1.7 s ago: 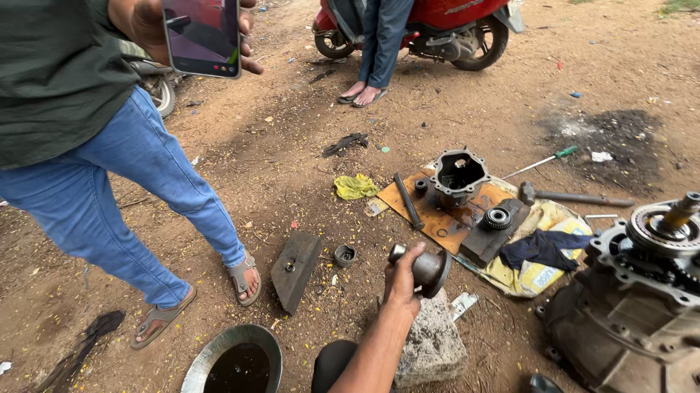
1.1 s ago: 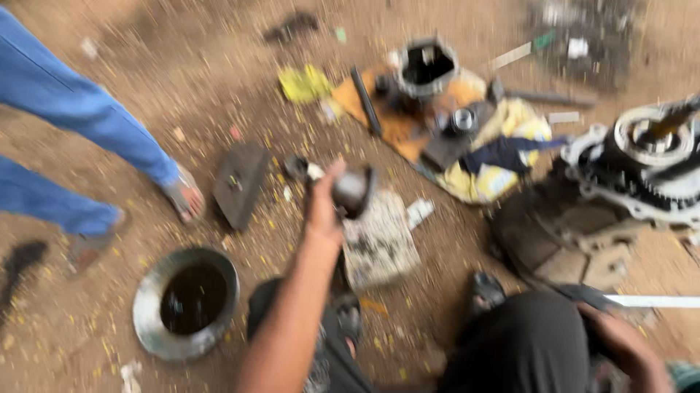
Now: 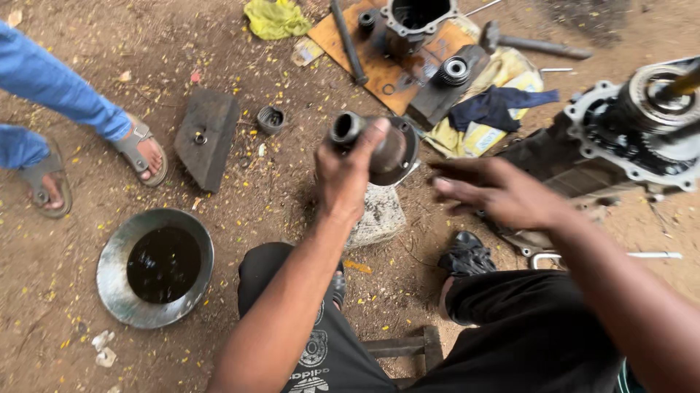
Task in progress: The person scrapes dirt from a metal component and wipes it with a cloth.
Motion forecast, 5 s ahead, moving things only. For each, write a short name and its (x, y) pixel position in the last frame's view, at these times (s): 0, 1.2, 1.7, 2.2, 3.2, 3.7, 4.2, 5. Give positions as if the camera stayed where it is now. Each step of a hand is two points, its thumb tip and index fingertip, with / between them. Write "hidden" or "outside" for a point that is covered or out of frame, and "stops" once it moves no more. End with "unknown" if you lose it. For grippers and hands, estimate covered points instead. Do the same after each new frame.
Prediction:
flanged bell-shaped metal housing: (377, 145) hidden hidden hidden (330, 167) (291, 193) (282, 192) (278, 164)
flat yellow scraper blade: (357, 266) (357, 266) (357, 266) (357, 266) (357, 266) (357, 266) (364, 256) (348, 185)
left hand: (378, 127)/(371, 124) (337, 175)/(339, 159) unknown
right hand: (444, 190)/(435, 172) (586, 390)/(585, 386) (501, 362)/(523, 363) (502, 280)/(507, 271) (572, 186)/(580, 180) (380, 276)/(384, 263) (386, 274)/(388, 273) (364, 187)/(364, 190)

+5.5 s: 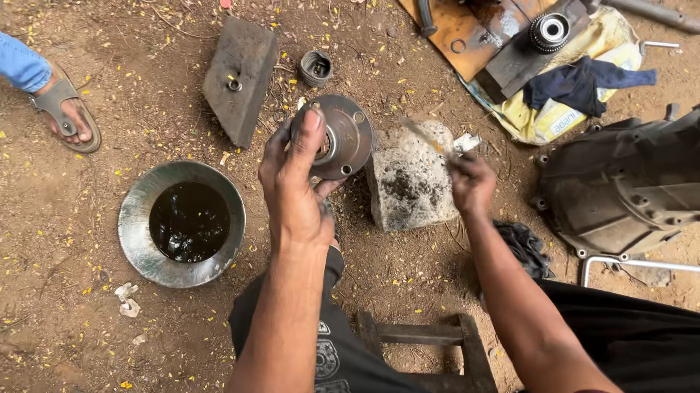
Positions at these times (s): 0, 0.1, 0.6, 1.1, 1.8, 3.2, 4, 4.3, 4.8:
flanged bell-shaped metal housing: (332, 136) (335, 136) (369, 125) (485, 193) (548, 209) (551, 255) (553, 237) (559, 241) (552, 237)
flat yellow scraper blade: (433, 143) (431, 161) (584, 144) outside outside outside outside outside outside
left hand: (306, 123)/(303, 113) (309, 124)/(306, 114) (342, 157)/(321, 82) (501, 281)/(436, 124) (570, 287)/(505, 142) (570, 326)/(543, 135) (566, 283)/(571, 179) (570, 286)/(575, 190) (559, 274)/(575, 203)
right hand: (451, 161)/(449, 161) (447, 180)/(447, 177) (627, 96)/(630, 82) outside/(678, 139) (644, 192)/(663, 169) (612, 215)/(607, 190) (608, 189)/(602, 188) (607, 191)/(607, 201) (608, 198)/(602, 202)

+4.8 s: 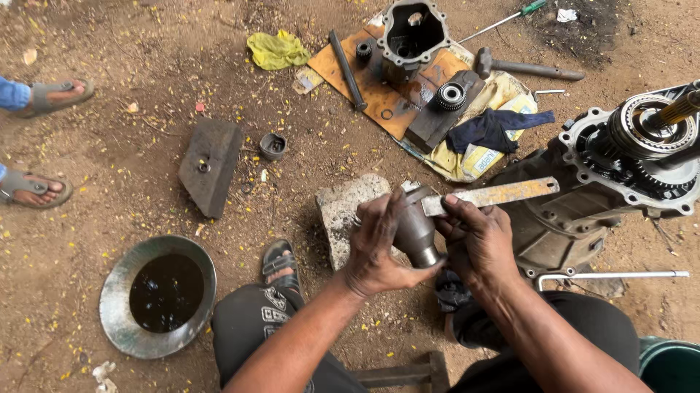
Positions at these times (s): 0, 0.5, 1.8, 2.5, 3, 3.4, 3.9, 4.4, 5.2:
flanged bell-shaped metal housing: (413, 227) (412, 232) (427, 239) (429, 225) (409, 220) (416, 222) stops
flat yellow scraper blade: (491, 195) (486, 203) (463, 218) (464, 209) (483, 199) (479, 200) (490, 198) (489, 194) (488, 200)
left hand: (441, 260)/(401, 195) (436, 267)/(399, 195) (436, 274)/(458, 194) (442, 267)/(411, 194) (432, 262)/(390, 185) (426, 259)/(400, 191) (428, 260)/(406, 189) stops
right hand: (453, 198)/(451, 203) (447, 203)/(448, 207) (445, 220)/(435, 221) (455, 200)/(441, 204) (465, 197)/(460, 205) (455, 196)/(453, 205) (460, 193)/(457, 204) (459, 193)/(455, 208) (454, 198)/(456, 212)

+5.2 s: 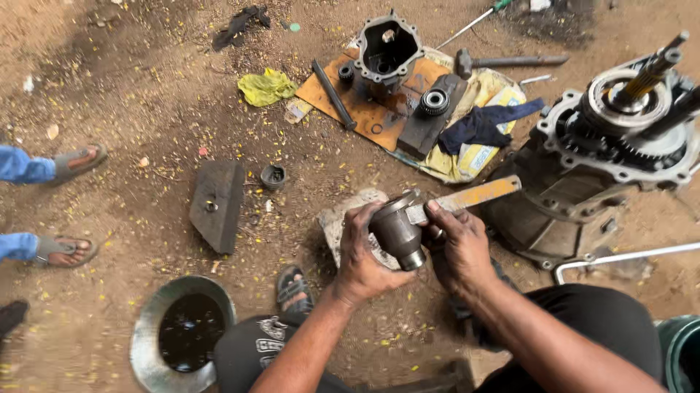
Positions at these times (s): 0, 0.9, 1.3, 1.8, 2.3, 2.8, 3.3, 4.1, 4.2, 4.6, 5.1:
flat yellow scraper blade: (464, 199) (477, 190) (464, 194) (470, 192) (457, 196) (472, 187) (459, 197) (455, 198) (465, 196) (483, 190) (467, 196)
left hand: (415, 264)/(380, 203) (416, 259)/(381, 200) (414, 258)/(383, 202) (414, 257)/(382, 202) (406, 264)/(379, 203) (411, 263)/(391, 199) (408, 260)/(386, 189) (430, 259)/(379, 190) (426, 259)/(381, 191) (419, 265)/(388, 196) (414, 257)/(384, 193)
right hand: (431, 201)/(435, 214) (433, 202)/(427, 210) (426, 203)/(425, 209) (429, 202)/(427, 209) (425, 205)/(422, 212) (417, 206)/(414, 216) (423, 204)/(418, 211) (436, 196)/(420, 208) (441, 195)/(431, 201) (444, 199)/(439, 209) (433, 205)/(427, 213)

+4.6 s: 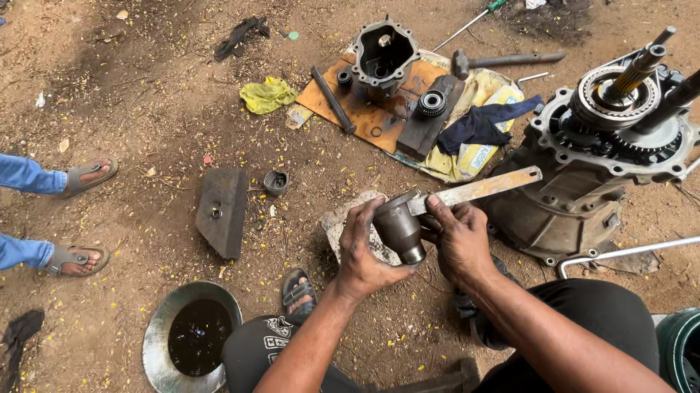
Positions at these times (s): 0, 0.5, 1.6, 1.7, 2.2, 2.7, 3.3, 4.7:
flanged bell-shaped metal housing: (399, 226) (396, 228) (397, 234) (396, 231) (397, 230) (396, 234) (393, 233) (391, 238)
flat yellow scraper blade: (475, 190) (459, 196) (467, 193) (459, 196) (462, 189) (456, 196) (454, 192) (447, 191)
left hand: (417, 267)/(380, 201) (412, 260)/(377, 199) (410, 261)/(383, 200) (408, 258)/(380, 199) (411, 255)/(383, 198) (404, 257)/(382, 197) (405, 257)/(376, 200) (402, 264)/(377, 207)
right hand: (437, 201)/(433, 211) (427, 207)/(422, 215) (428, 202)/(427, 214) (426, 204)/(419, 211) (419, 202)/(420, 215) (421, 206)/(416, 215) (418, 205)/(416, 213) (414, 209)/(413, 220)

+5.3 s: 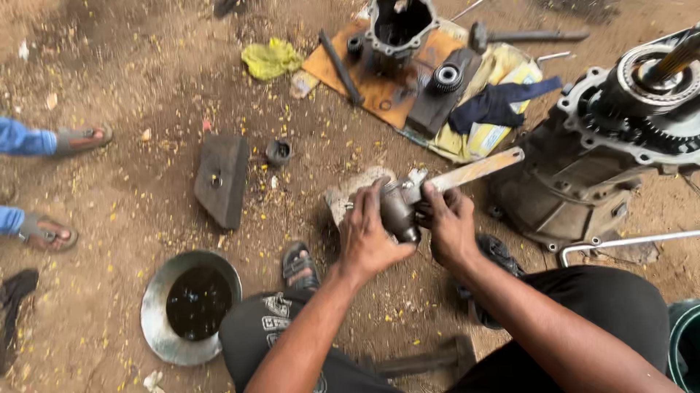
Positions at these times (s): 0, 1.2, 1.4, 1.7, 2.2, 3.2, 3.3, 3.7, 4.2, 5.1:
flanged bell-shaped metal housing: (398, 213) (392, 213) (386, 220) (377, 229) (390, 238) (371, 246) (369, 245) (369, 253) (371, 248) (368, 252)
flat yellow scraper blade: (464, 175) (503, 151) (530, 134) (444, 156) (475, 194) (428, 235) (420, 243) (408, 260) (395, 262) (395, 284)
left hand: (407, 248)/(379, 182) (401, 242)/(364, 188) (357, 250)/(358, 202) (388, 272)/(356, 210) (405, 271)/(373, 193) (376, 275)/(359, 225) (375, 275)/(357, 226) (369, 277)/(360, 234) (375, 275)/(358, 234) (367, 274)/(358, 237)
right hand: (428, 194)/(421, 197) (447, 178)/(447, 182) (454, 164)/(458, 166) (413, 200)/(423, 187) (424, 212)/(433, 206) (435, 264)/(400, 198) (427, 265)/(393, 202) (394, 244)/(399, 237) (385, 260)/(388, 247) (382, 264)/(380, 256)

